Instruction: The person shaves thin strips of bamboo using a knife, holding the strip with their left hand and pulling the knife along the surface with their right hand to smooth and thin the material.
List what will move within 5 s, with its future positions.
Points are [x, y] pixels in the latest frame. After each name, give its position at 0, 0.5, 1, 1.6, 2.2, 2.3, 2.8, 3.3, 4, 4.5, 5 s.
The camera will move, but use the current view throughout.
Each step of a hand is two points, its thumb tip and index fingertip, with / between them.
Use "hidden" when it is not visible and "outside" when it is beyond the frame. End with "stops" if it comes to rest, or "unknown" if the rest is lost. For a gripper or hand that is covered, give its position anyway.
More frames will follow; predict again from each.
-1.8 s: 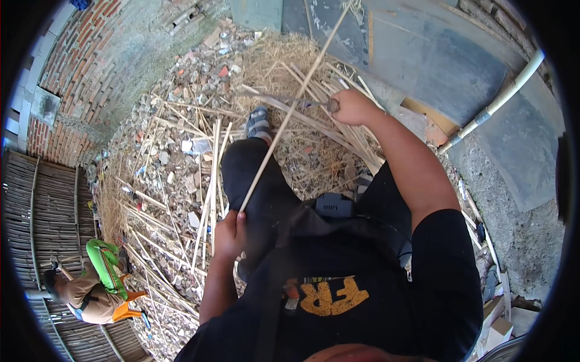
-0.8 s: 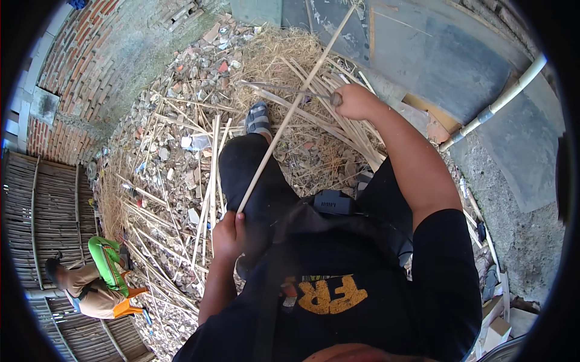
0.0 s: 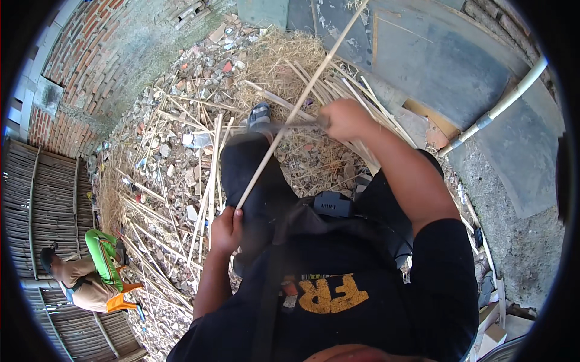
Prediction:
long thin bamboo strip: [297, 107] [298, 110] [294, 109] [307, 119] [291, 109] [291, 110] [300, 109] [280, 107] [300, 110] [307, 116] [295, 107]
long knife with wooden handle: [283, 128] [283, 125] [294, 101] [318, 84] [289, 104] [277, 131] [297, 94] [294, 95] [282, 122] [277, 131] [289, 99]
right hand: [333, 124]/[331, 120] [329, 130]/[328, 126] [331, 121]/[331, 117] [348, 105]/[347, 101] [333, 123]/[334, 118] [333, 125]/[329, 122] [341, 110]/[340, 104] [338, 113]/[338, 101] [325, 125]/[329, 116] [325, 128]/[327, 122] [331, 120]/[332, 116]

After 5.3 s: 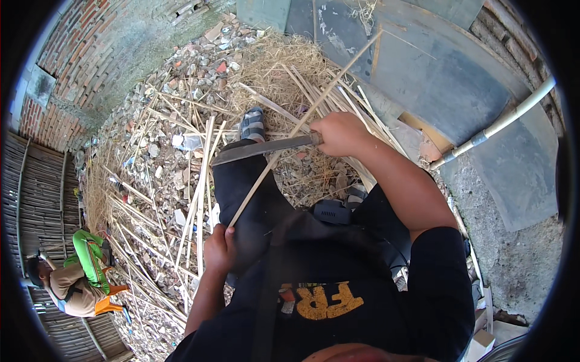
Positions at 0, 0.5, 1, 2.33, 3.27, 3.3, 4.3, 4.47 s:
long knife with wooden handle: [274, 146] [276, 140] [297, 103] [289, 121] [296, 119] [296, 117] [312, 109] [297, 73]
left hand: [231, 226]/[225, 234] [231, 224]/[227, 231] [234, 223]/[230, 231] [232, 232]/[231, 240] [236, 232]/[231, 243] [236, 232]/[231, 243] [233, 234]/[228, 244] [230, 240]/[227, 248]
right hand: [326, 141]/[324, 137] [329, 140]/[330, 135] [332, 129]/[337, 123] [329, 138]/[331, 126] [335, 139]/[339, 132] [335, 137]/[340, 131] [319, 134]/[324, 125] [319, 124]/[324, 121]

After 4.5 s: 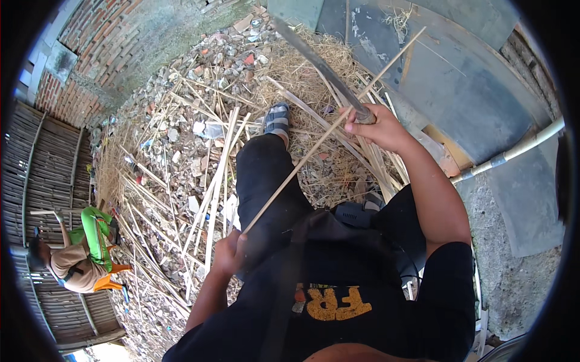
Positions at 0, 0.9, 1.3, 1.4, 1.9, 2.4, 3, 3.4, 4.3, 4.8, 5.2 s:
long thin bamboo strip: [332, 129] [320, 131] [324, 133] [318, 134] [324, 144] [324, 129] [318, 130] [324, 141] [326, 140] [318, 125] [316, 126]
long knife with wooden handle: [328, 74] [303, 139] [300, 135] [335, 116] [363, 102] [327, 101] [311, 123] [323, 115] [333, 104] [320, 114] [341, 103]
right hand: [346, 128]/[350, 125] [355, 146]/[354, 137] [354, 143]/[355, 135] [357, 133]/[359, 125] [373, 124]/[372, 117] [362, 131]/[364, 128] [358, 138]/[360, 128] [364, 134]/[367, 128] [367, 129]/[370, 122] [354, 135]/[358, 129] [361, 127]/[363, 120]

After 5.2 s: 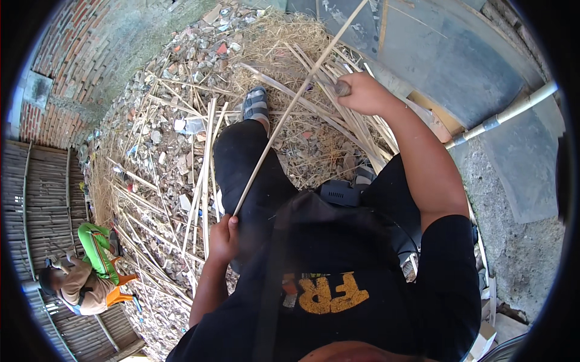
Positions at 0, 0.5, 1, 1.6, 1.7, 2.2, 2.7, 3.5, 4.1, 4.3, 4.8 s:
long thin bamboo strip: [293, 105] [290, 106] [293, 109] [301, 110] [304, 107] [304, 110] [304, 109] [309, 107] [303, 113] [303, 105] [306, 105]
long knife with wooden handle: [315, 78] [311, 74] [284, 98] [282, 106] [316, 84] [339, 66] [339, 65] [286, 113] [313, 70] [286, 96] [282, 110]
right hand: [340, 101]/[341, 93] [341, 102]/[342, 96] [337, 110]/[339, 101] [342, 110]/[343, 104] [345, 104]/[344, 99] [351, 91]/[352, 85] [349, 90]/[351, 83] [340, 114]/[340, 109] [350, 97]/[351, 90] [340, 108]/[340, 105] [335, 114]/[334, 108]

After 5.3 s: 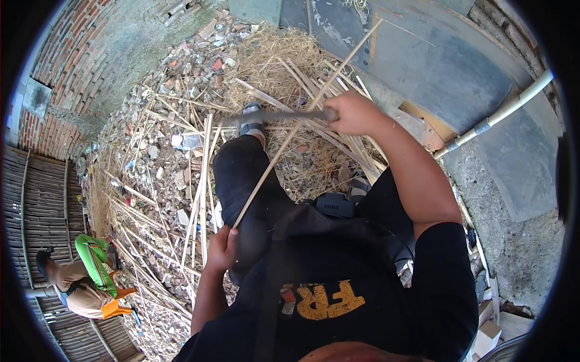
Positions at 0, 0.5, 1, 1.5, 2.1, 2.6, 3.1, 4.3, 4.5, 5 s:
long thin bamboo strip: [300, 121] [298, 126] [283, 154] [295, 138] [294, 114] [298, 120] [295, 110] [298, 112] [293, 107] [293, 107]
long knife with wooden handle: [283, 115] [298, 93] [307, 101] [289, 122] [316, 80] [327, 85] [303, 77] [286, 122] [325, 82] [317, 75]
left hand: [235, 227]/[230, 241] [233, 227]/[231, 239] [242, 222]/[245, 230] [241, 226]/[239, 235] [236, 226]/[233, 238] stops
right hand: [334, 122]/[337, 115] [339, 112]/[343, 101] [344, 114]/[353, 106] [336, 121]/[341, 112] [344, 107]/[345, 101] [343, 111]/[343, 105] [336, 106]/[339, 99] [334, 120]/[330, 112] [340, 104]/[341, 96] [342, 103]/[343, 94]

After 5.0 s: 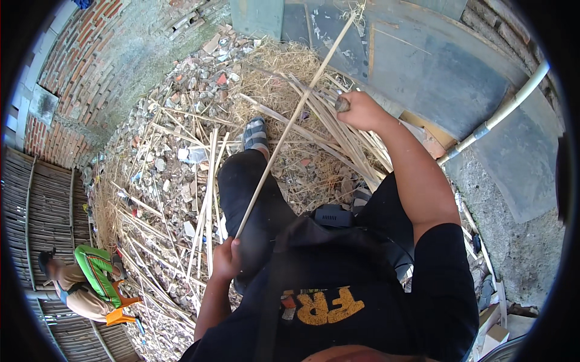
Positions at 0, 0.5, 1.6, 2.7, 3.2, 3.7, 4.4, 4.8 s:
long thin bamboo strip: [291, 122] [294, 121] [302, 126] [304, 127] [285, 123] [288, 124] [280, 148] [280, 145]
long knife with wooden handle: [313, 91] [321, 83] [325, 64] [313, 50] [320, 104] [271, 131] [277, 138] [276, 129]
left hand: [237, 239]/[236, 250] [237, 239]/[236, 249] [238, 241]/[236, 249] [250, 217]/[240, 208] [241, 215]/[237, 218] [242, 210]/[240, 218] [237, 229]/[236, 241] [238, 229]/[238, 240]
right hand: [338, 117]/[338, 108] [346, 109]/[347, 104] [348, 101]/[354, 98] [325, 110]/[323, 107] [321, 126]/[323, 117] [319, 141]/[321, 135] [325, 146]/[324, 140] [321, 145]/[324, 139]

